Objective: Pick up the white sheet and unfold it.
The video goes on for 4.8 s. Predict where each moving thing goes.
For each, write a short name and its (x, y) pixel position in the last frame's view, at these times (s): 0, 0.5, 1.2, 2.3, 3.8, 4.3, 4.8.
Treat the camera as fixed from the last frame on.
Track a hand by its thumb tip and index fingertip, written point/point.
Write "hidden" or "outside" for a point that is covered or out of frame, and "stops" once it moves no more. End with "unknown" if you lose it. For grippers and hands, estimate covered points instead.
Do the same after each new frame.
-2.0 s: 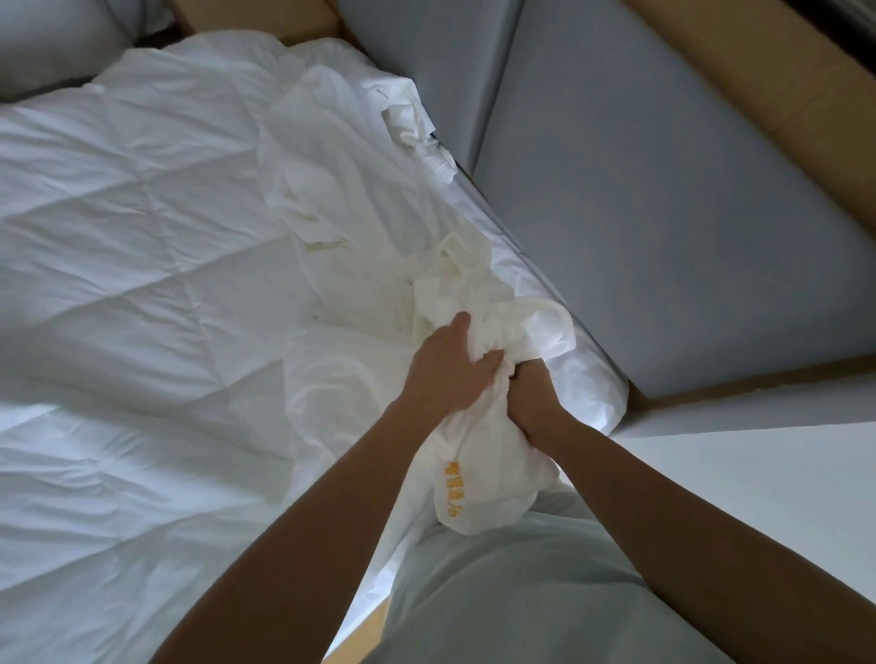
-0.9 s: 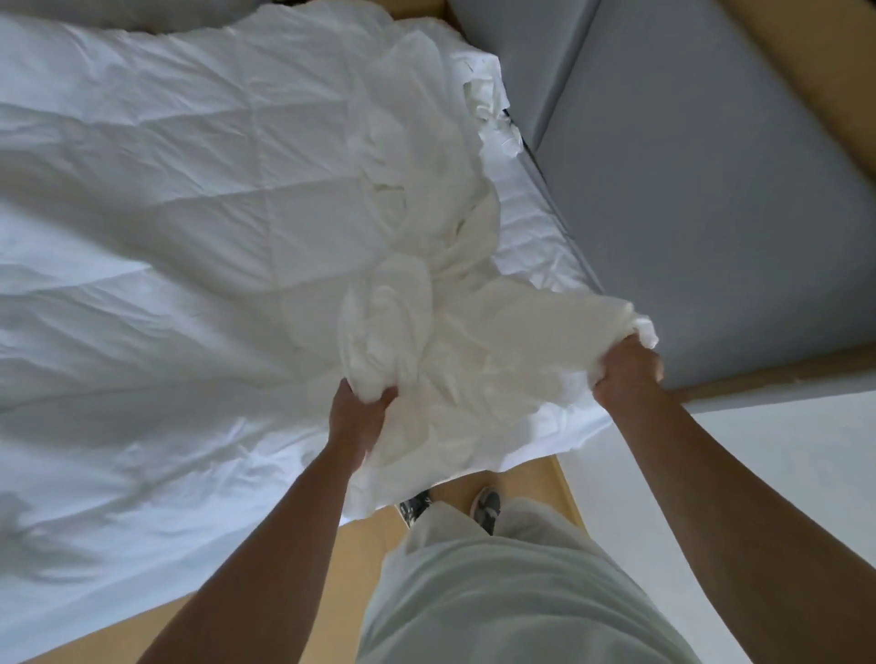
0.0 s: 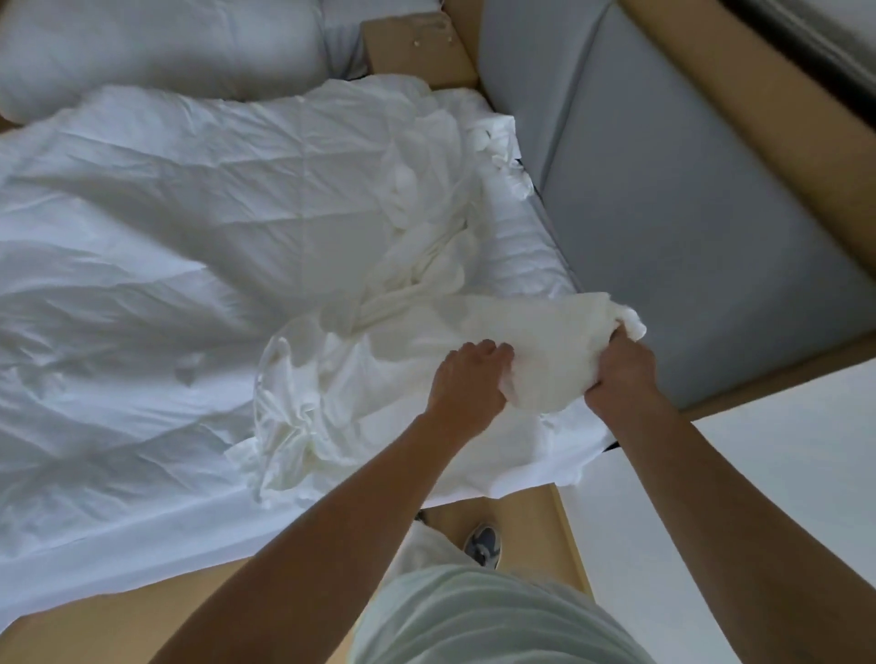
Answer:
white sheet: (424, 335) (431, 330) (446, 322) (381, 311) (374, 319) (381, 302) (376, 296)
left hand: (502, 388)/(506, 357) (412, 442)/(391, 439) (527, 359)/(489, 370) (414, 280)/(427, 286) (425, 286)/(462, 299) (433, 266)/(446, 286) (428, 251)/(439, 276)
right hand: (607, 326)/(596, 324) (607, 329)/(595, 342) (589, 335)/(580, 346) (452, 343)/(420, 382) (465, 349)/(450, 339) (444, 296)/(414, 296) (440, 287)/(432, 297)

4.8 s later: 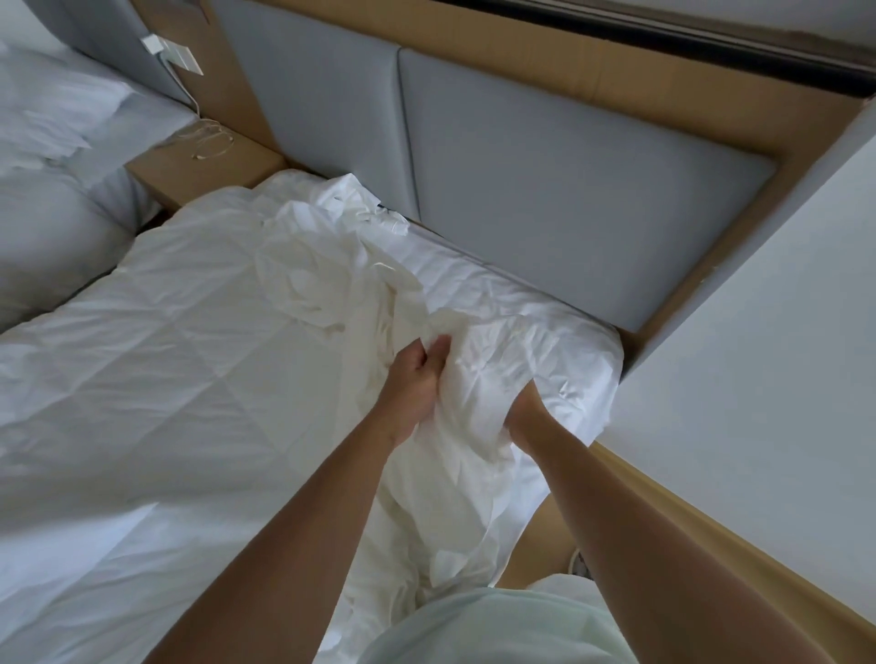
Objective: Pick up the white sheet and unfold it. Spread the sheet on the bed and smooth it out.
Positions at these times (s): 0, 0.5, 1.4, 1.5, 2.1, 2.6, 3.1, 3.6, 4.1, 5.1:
white sheet: (424, 404) (438, 408) (449, 394) (449, 393) (449, 409) (473, 442) (463, 437) (421, 460) (387, 490) (330, 515)
left hand: (445, 333)/(466, 346) (435, 330)/(435, 387) (472, 302)/(479, 343) (475, 300)/(477, 342) (500, 297)/(509, 325) (531, 318)/(540, 336) (450, 544)/(425, 505) (372, 654)/(366, 622) outside outside
right hand: (478, 355)/(474, 368) (495, 363)/(477, 369) (551, 303)/(502, 342) (557, 321)/(525, 366) (507, 433)/(514, 458) (497, 488)/(492, 492) (471, 487)/(482, 478) (485, 463)/(479, 460) (455, 485)/(457, 503) (376, 486)/(373, 493)

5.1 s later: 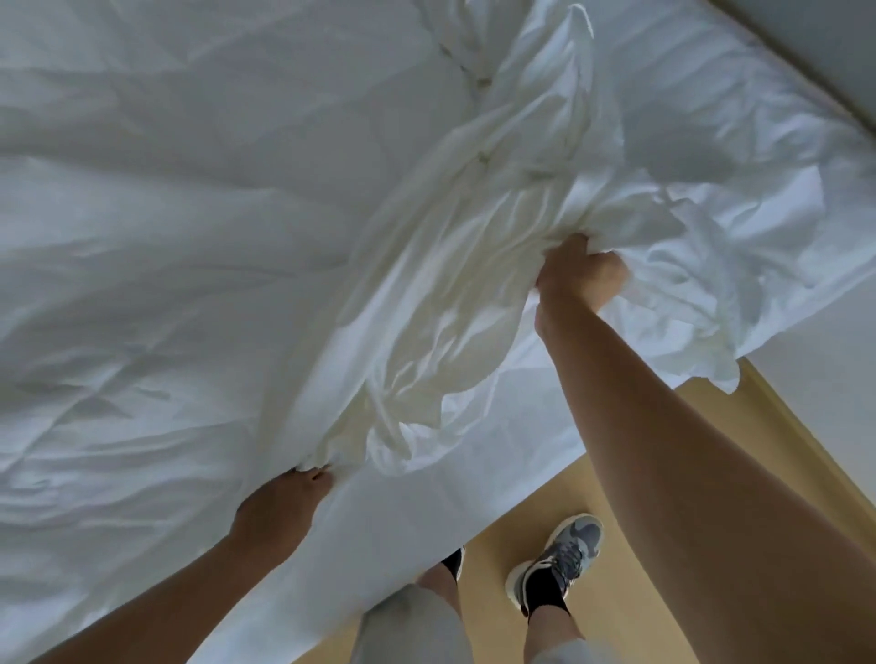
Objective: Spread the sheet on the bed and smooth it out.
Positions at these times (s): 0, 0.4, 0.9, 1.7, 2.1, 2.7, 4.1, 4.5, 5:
white sheet: (500, 260) (529, 251) (552, 255) (618, 233) (647, 200) (653, 180) (659, 201) (649, 216) (632, 223)
left hand: (294, 511)/(321, 488) (513, 356)/(508, 280) (529, 338)/(509, 325) (623, 273)/(609, 246) (714, 241)/(675, 211) (737, 244)/(717, 217) (664, 282)/(666, 262) (638, 294)/(642, 273) (592, 305)/(600, 285)
right hand: (581, 238)/(564, 253) (519, 332)/(508, 349) (617, 272)/(676, 264) (708, 268)/(721, 258) (775, 221)/(810, 201) (775, 180)/(825, 170) (850, 245)/(837, 262) (845, 236)/(850, 273) (732, 258)/(702, 269)

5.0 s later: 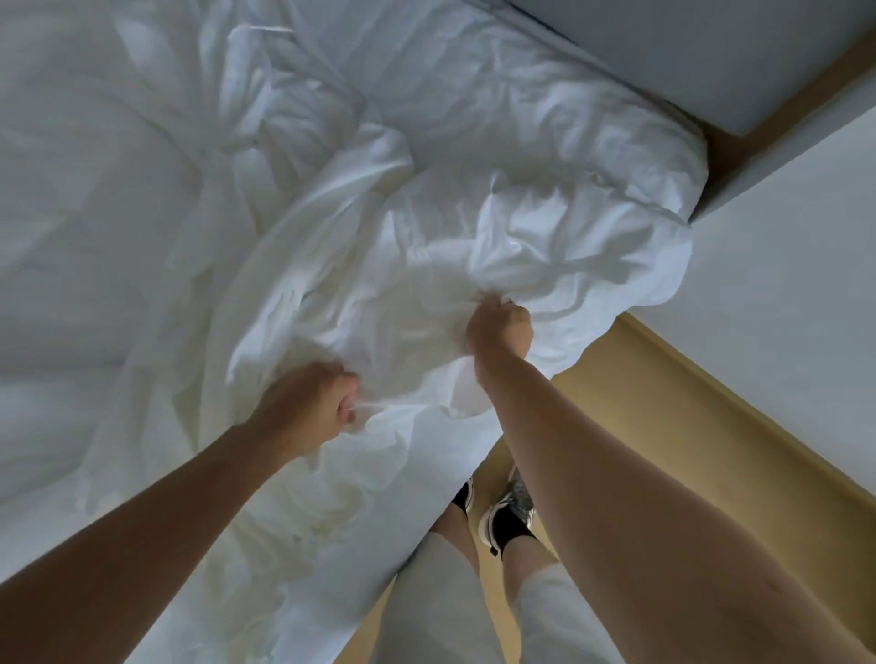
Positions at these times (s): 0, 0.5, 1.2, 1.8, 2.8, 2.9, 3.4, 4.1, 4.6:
white sheet: (376, 301) (329, 290) (270, 234) (291, 176) (334, 184) (333, 198) (343, 183) (296, 145) (297, 150)
left hand: (353, 413)/(334, 407) (351, 331)/(324, 279) (134, 198)/(133, 216) (471, 195)/(447, 183) (332, 247)/(313, 257) (333, 255)/(306, 260) (305, 171)/(273, 180) (249, 114)/(226, 130) (248, 170)/(251, 142)
right hand: (499, 300)/(481, 312) (390, 255)/(432, 206) (409, 307)/(426, 278) (302, 176)/(365, 124) (320, 188)/(319, 143) (332, 169)/(352, 110) (350, 138)/(359, 133) (319, 123)/(326, 125) (288, 194)/(295, 181)

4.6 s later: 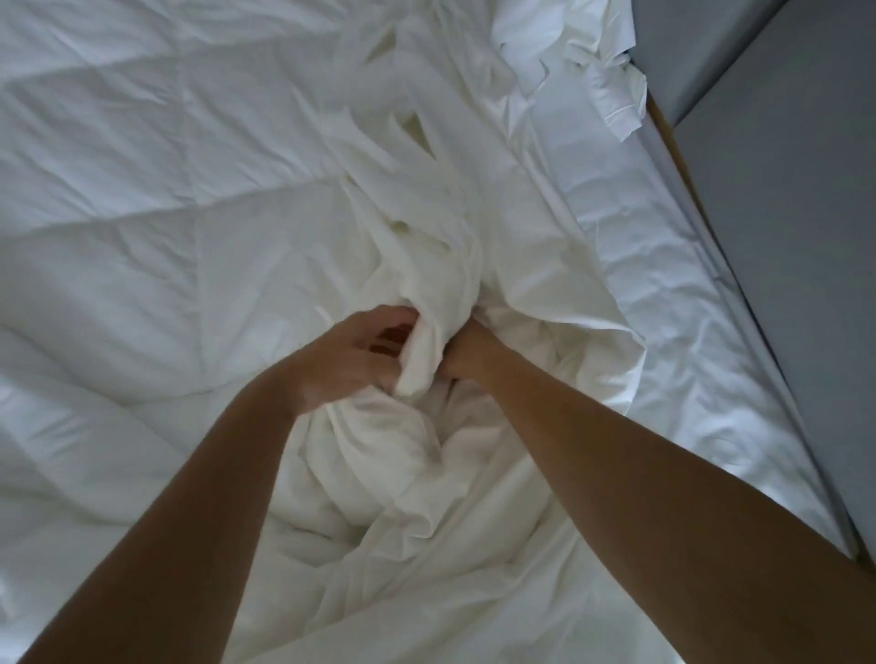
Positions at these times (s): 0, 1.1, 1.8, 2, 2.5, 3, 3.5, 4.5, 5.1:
white sheet: (465, 363) (453, 328) (481, 281) (482, 278) (452, 250) (504, 272) (516, 275) (344, 417) (239, 500)
left hand: (405, 374)/(426, 332) (274, 288)/(209, 201) (341, 191)/(317, 225) (419, 222)/(368, 126) unknown
right hand: (418, 354)/(430, 329) (345, 317)/(345, 314) (549, 191)/(556, 185) (518, 228)/(567, 208) (335, 237)/(336, 200) (543, 221)/(574, 231) (496, 94)/(538, 57) (292, 454)/(330, 440) (146, 514)/(178, 488)

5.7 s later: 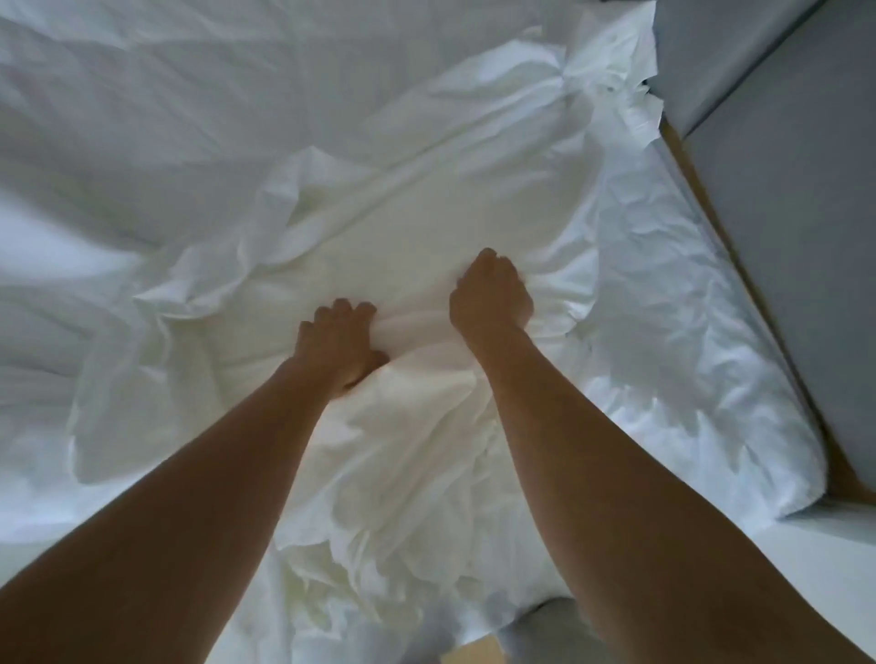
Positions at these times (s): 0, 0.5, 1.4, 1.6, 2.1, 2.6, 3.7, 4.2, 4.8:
white sheet: (404, 342) (419, 339) (423, 302) (424, 296) (493, 283) (485, 304) (516, 318) (479, 347) (473, 352)
left hand: (386, 352)/(370, 313) (244, 320)/(227, 316) (261, 169)/(238, 207) (259, 212)/(237, 238) (515, 189)/(507, 201) (583, 162)/(506, 155) (431, 226)/(395, 196) (355, 348)/(369, 327) (422, 348)/(416, 340)
right hand: (461, 285)/(481, 266) (375, 237)/(372, 226) (508, 149)/(520, 180) (554, 239)/(555, 247) (654, 151)/(648, 162) (570, 354)/(563, 359) (637, 329)/(689, 325) (480, 375)/(475, 385) (506, 434)/(536, 434)

